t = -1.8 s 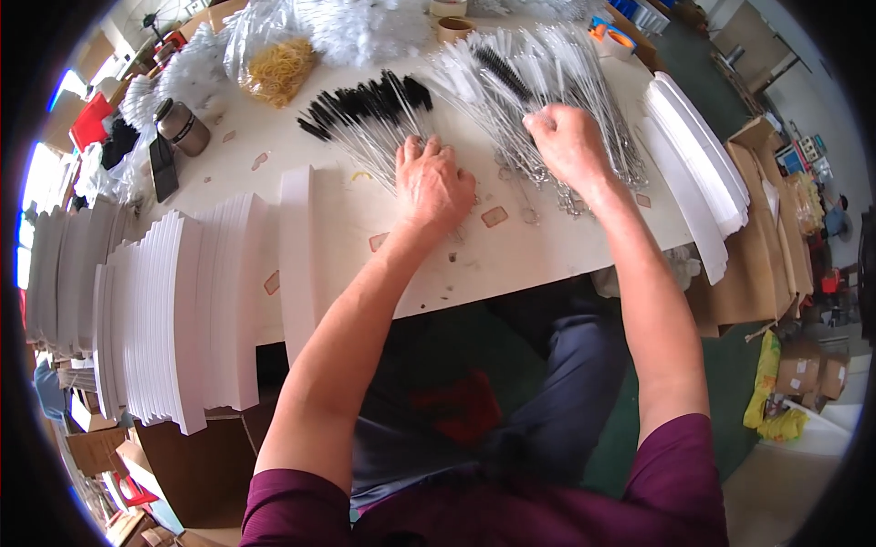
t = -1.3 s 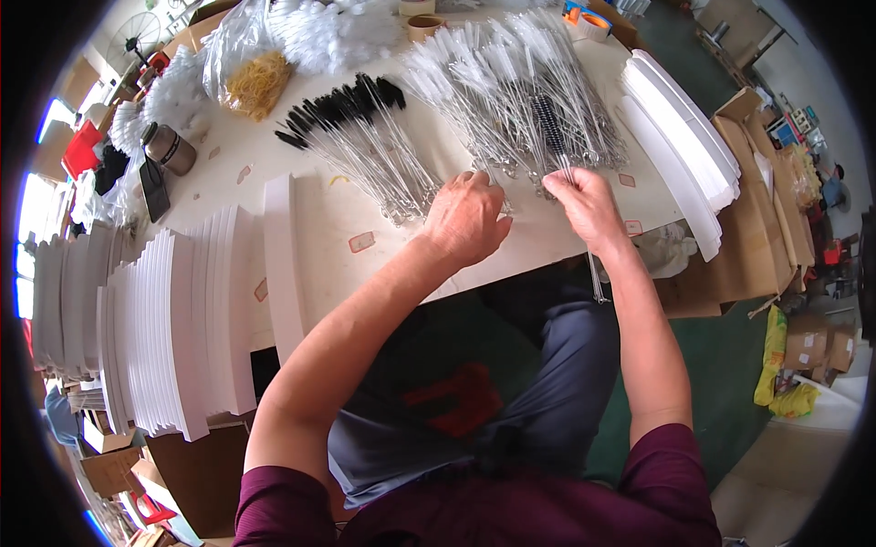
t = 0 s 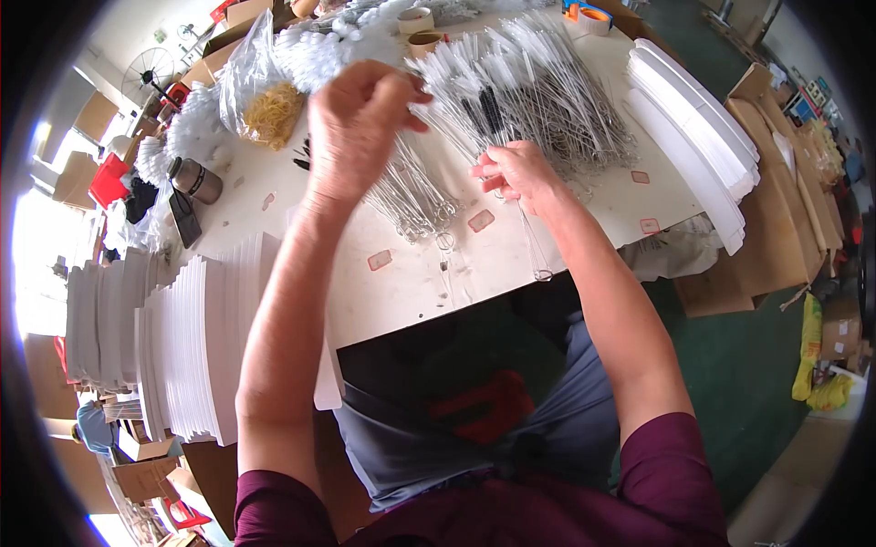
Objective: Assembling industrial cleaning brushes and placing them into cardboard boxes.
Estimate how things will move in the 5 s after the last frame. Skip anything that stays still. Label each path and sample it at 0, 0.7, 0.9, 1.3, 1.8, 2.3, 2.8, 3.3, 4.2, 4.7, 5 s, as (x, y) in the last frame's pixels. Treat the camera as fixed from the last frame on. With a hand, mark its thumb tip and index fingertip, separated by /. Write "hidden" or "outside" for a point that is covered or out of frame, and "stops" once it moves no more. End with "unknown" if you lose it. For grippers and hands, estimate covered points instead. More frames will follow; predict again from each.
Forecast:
bunch of long black-bristled brushes: (513, 178) (515, 181) (486, 224) (481, 307) (492, 335) (506, 333) (501, 333) (458, 404) (457, 402) (455, 396) (464, 391)
ring of thin white-bristled brushes: (449, 120) (331, 175) (421, 307) (469, 345) (469, 341) (495, 328) (496, 335) (456, 408) (454, 405) (450, 399) (465, 394)
long white cardboard box: (326, 369) (326, 369) (326, 369) (326, 369) (326, 369) (326, 369) (307, 304) (277, 310) (260, 315) (268, 328) (324, 321)
left hand: (396, 77)/(412, 81) (162, 110)/(211, 133) (278, 151)/(319, 198) (395, 288)/(391, 284) (395, 283)/(393, 294) (337, 295)/(316, 275) (320, 333)/(304, 324) (310, 317)/(328, 273) (312, 309)/(333, 280) (309, 319)/(333, 299) (372, 332)/(399, 312)
right hand: (485, 150)/(479, 166) (489, 152)/(479, 172) (457, 194)/(447, 226) (464, 297)/(454, 329) (476, 331)/(462, 355) (481, 336)/(490, 355) (475, 338)/(483, 355) (446, 416)/(464, 440) (443, 404)/(458, 435) (439, 396)/(449, 419) (423, 389)/(426, 392)

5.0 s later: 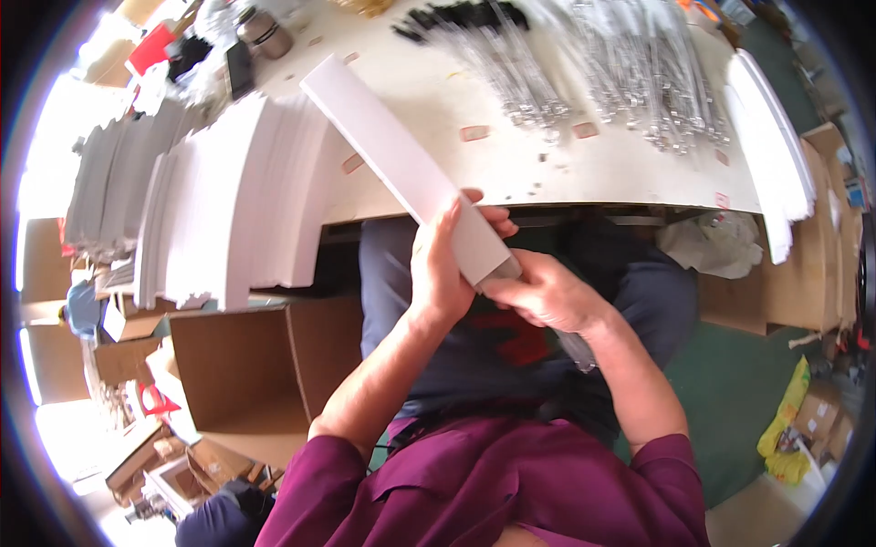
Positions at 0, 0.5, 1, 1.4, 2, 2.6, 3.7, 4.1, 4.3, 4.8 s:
bunch of long black-bristled brushes: (527, 294) (559, 299) (588, 303) (570, 281) (542, 276) hidden hidden hidden hidden hidden
ring of thin white-bristled brushes: (527, 297) (543, 293) (560, 289) (572, 286) (544, 281) hidden hidden hidden hidden hidden
long white cardboard box: (407, 171) (465, 187) (429, 319) (443, 315) (438, 313) (438, 314) (469, 308) (468, 312) (470, 313) (477, 311)
left hand: (448, 202)/(475, 194) (501, 319)/(499, 292) (508, 331)/(503, 295) (494, 318)/(492, 282) (499, 309)/(488, 275) (500, 314)/(483, 270) (509, 316)/(506, 273) (514, 316)/(513, 271) (511, 313)/(502, 259) (507, 313)/(496, 271)
right hand: (486, 280)/(482, 288) (536, 264)/(534, 268) (511, 316)/(524, 286) (620, 227)/(640, 252) (566, 254)/(552, 250) (502, 315)/(510, 275) (532, 292)/(519, 290) (522, 292)/(516, 277) (521, 294)/(515, 274) (520, 277)/(518, 281)

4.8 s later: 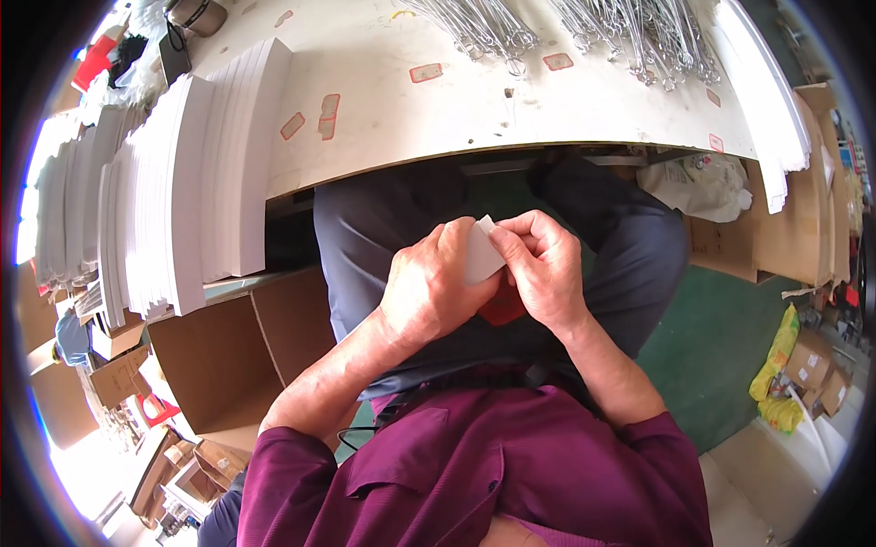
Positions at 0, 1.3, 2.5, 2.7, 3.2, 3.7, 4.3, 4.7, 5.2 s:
long white cardboard box: (452, 271) (456, 261) (78, 270) (82, 262) (98, 235) stops
left hand: (487, 269)/(471, 222) (485, 272)/(463, 220) (112, 222)/(108, 222) (115, 217)/(108, 216) (111, 213)/(93, 206) (279, 148)/(271, 111) (353, 109)/(351, 91) stops
right hand: (498, 228)/(496, 232) (497, 239)/(492, 207) (481, 179)/(474, 181) (478, 184)/(472, 186) (477, 200)/(473, 202) (640, 176)/(638, 176) (752, 177)/(773, 169) stops

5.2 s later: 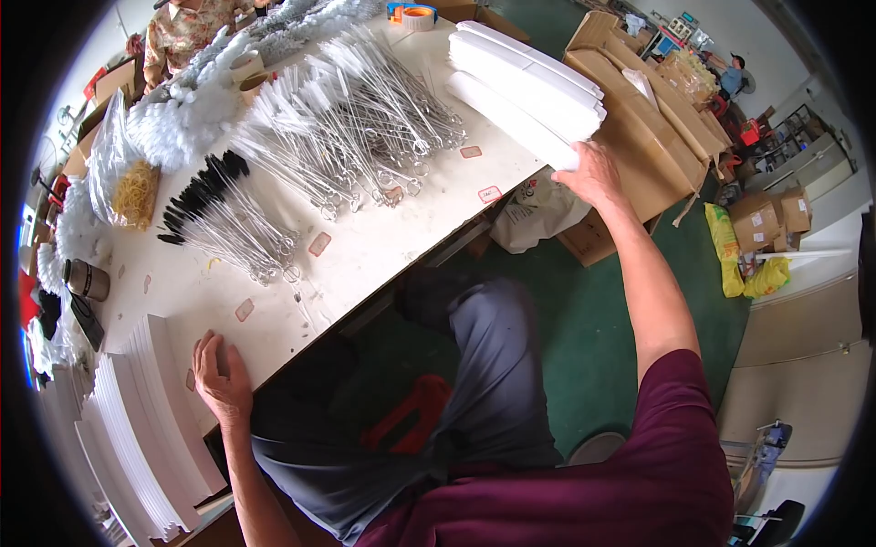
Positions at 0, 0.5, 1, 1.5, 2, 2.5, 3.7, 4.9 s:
flat white cardboard box blank: (517, 118) (523, 101) (301, 324) (287, 337) (288, 347) (289, 350) (308, 355) (306, 317)
left hand: (225, 349)/(216, 338) (228, 349)/(218, 337) (349, 366)/(322, 310) (321, 341)/(305, 294) (325, 346)/(315, 304) (329, 349)/(314, 305) (323, 373)/(303, 328) (344, 352)/(294, 299)
right hand: (558, 176)/(576, 145) (542, 171)/(561, 146) (396, 324)/(374, 276) (379, 319)/(360, 277) (372, 321)/(375, 303) (376, 300)/(374, 312) (373, 345)/(345, 303) (332, 332)/(307, 294)

